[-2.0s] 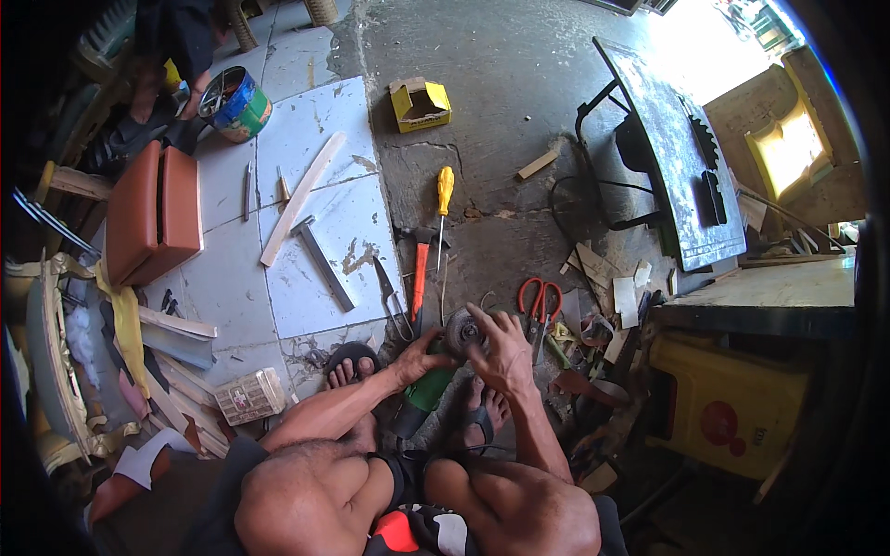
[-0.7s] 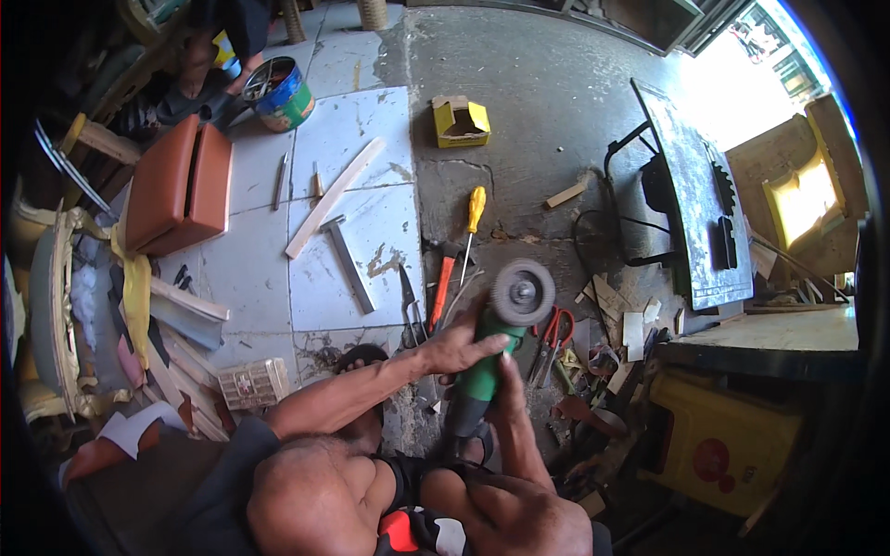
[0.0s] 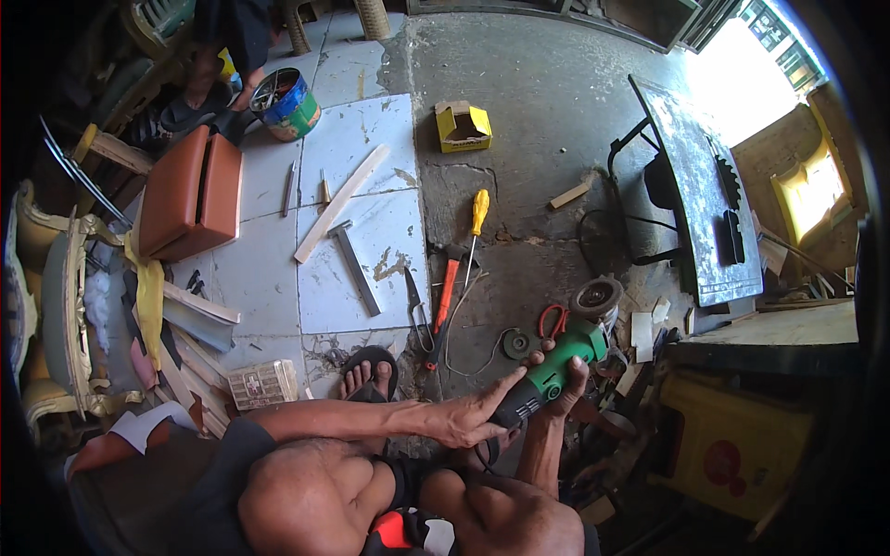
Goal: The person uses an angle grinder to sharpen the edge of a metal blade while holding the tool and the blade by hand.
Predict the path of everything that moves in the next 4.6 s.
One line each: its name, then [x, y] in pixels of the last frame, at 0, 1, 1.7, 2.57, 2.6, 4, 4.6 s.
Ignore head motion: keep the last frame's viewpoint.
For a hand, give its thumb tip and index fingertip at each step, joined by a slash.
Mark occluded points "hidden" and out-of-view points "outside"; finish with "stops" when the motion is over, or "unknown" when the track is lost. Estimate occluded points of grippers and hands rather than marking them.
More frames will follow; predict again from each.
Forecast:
green angle grinder: [562, 359] [563, 366] [480, 381] stops
metal scissor blade with loop handle: [416, 304] [411, 309] [441, 330] stops
left hand: [501, 430]/[521, 367] [400, 325]/[398, 322] [428, 336]/[425, 342] stops
right hand: [574, 361]/[561, 336] [539, 377]/[555, 363] [470, 406]/[498, 380] stops

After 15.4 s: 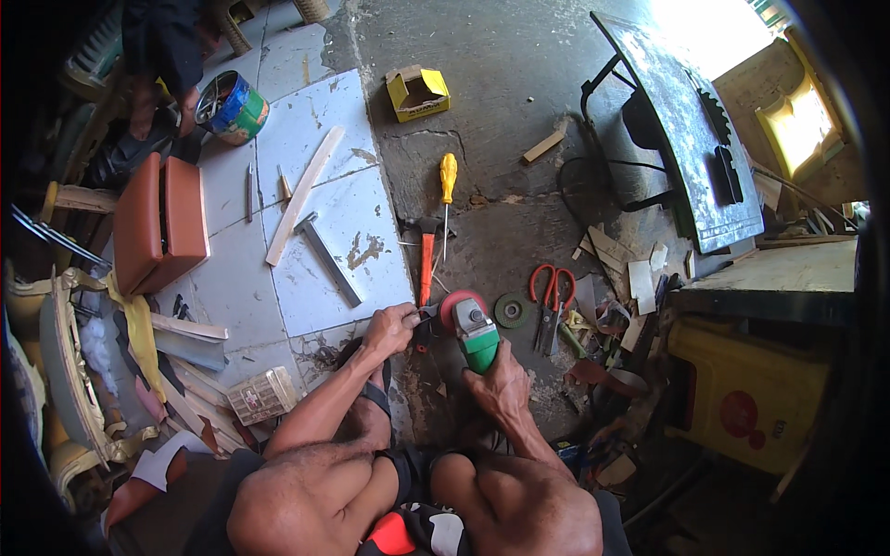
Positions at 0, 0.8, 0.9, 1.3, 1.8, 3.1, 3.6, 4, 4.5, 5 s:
green angle grinder: [478, 342] [479, 350] [479, 345] [479, 348] [479, 350] [485, 340] [462, 360] [475, 348] [491, 336] [484, 335]
right hand: [470, 374]/[498, 346] [470, 378]/[498, 352] [470, 374]/[499, 348] [471, 376]/[499, 352] [469, 378]/[498, 352] [470, 368]/[498, 348] [453, 391]/[483, 363] [463, 376]/[492, 355] [478, 364]/[508, 339] [474, 365]/[506, 332]

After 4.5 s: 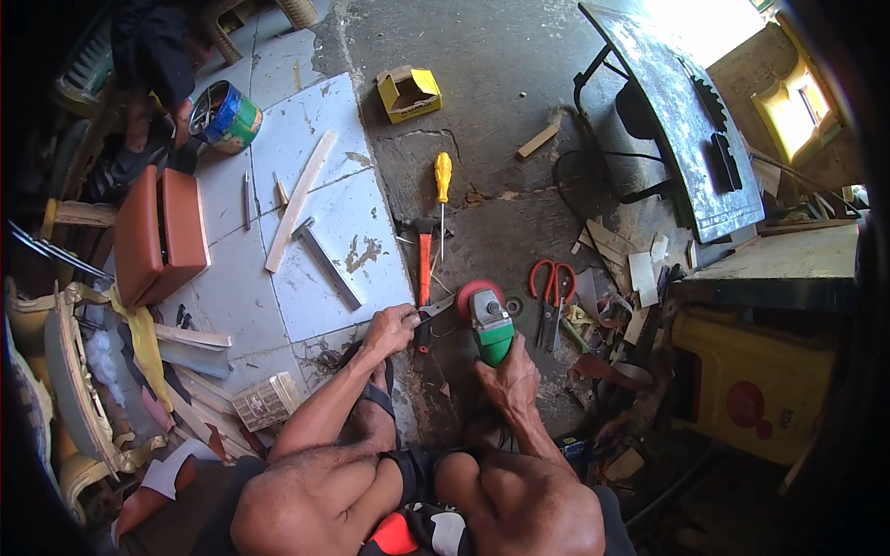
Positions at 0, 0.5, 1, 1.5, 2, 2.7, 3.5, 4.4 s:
green angle grinder: [492, 334] [486, 333] [481, 336] [473, 335] [468, 340] [473, 333] [509, 330] [460, 353]
left hand: [415, 317]/[414, 323] [416, 317]/[414, 323] [416, 317]/[415, 321] [414, 316]/[413, 321] [416, 316]/[414, 320] [419, 316]/[416, 319] [407, 322]/[416, 304] [396, 324]/[406, 312]
right hand: [481, 362]/[509, 336] [477, 364]/[507, 330] [474, 368]/[501, 333] [472, 366]/[496, 331] [468, 370]/[492, 333] [470, 367]/[495, 331] [494, 363]/[526, 334] [455, 388]/[484, 355]

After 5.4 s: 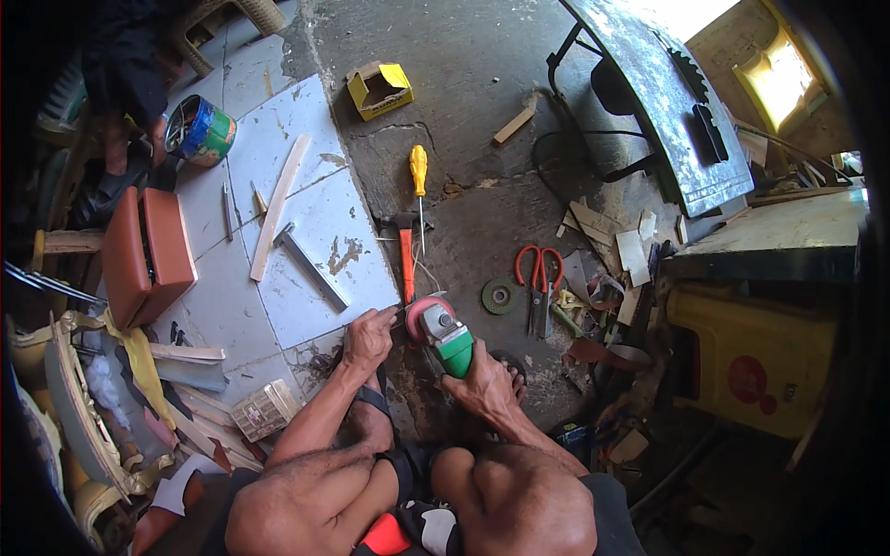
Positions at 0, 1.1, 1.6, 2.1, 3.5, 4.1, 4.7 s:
green angle grinder: [452, 346] [485, 325] [500, 320] [479, 325] [665, 333] [688, 311] [681, 295]
metal scissor blade with loop handle: [402, 310] [413, 307] [406, 292] [408, 290] [662, 177] [678, 207] [672, 201]
left hand: [384, 323]/[393, 308] [386, 315]/[394, 305] [393, 276]/[388, 275] [400, 274]/[395, 270] [698, 108]/[701, 119] [714, 145]/[714, 159] [711, 142]/[709, 159]
right hand: [449, 380]/[475, 347] [472, 356]/[499, 338] [491, 349]/[517, 322] [474, 357]/[497, 320] [640, 349]/[664, 340] [666, 313]/[686, 316] [662, 299]/[683, 303]

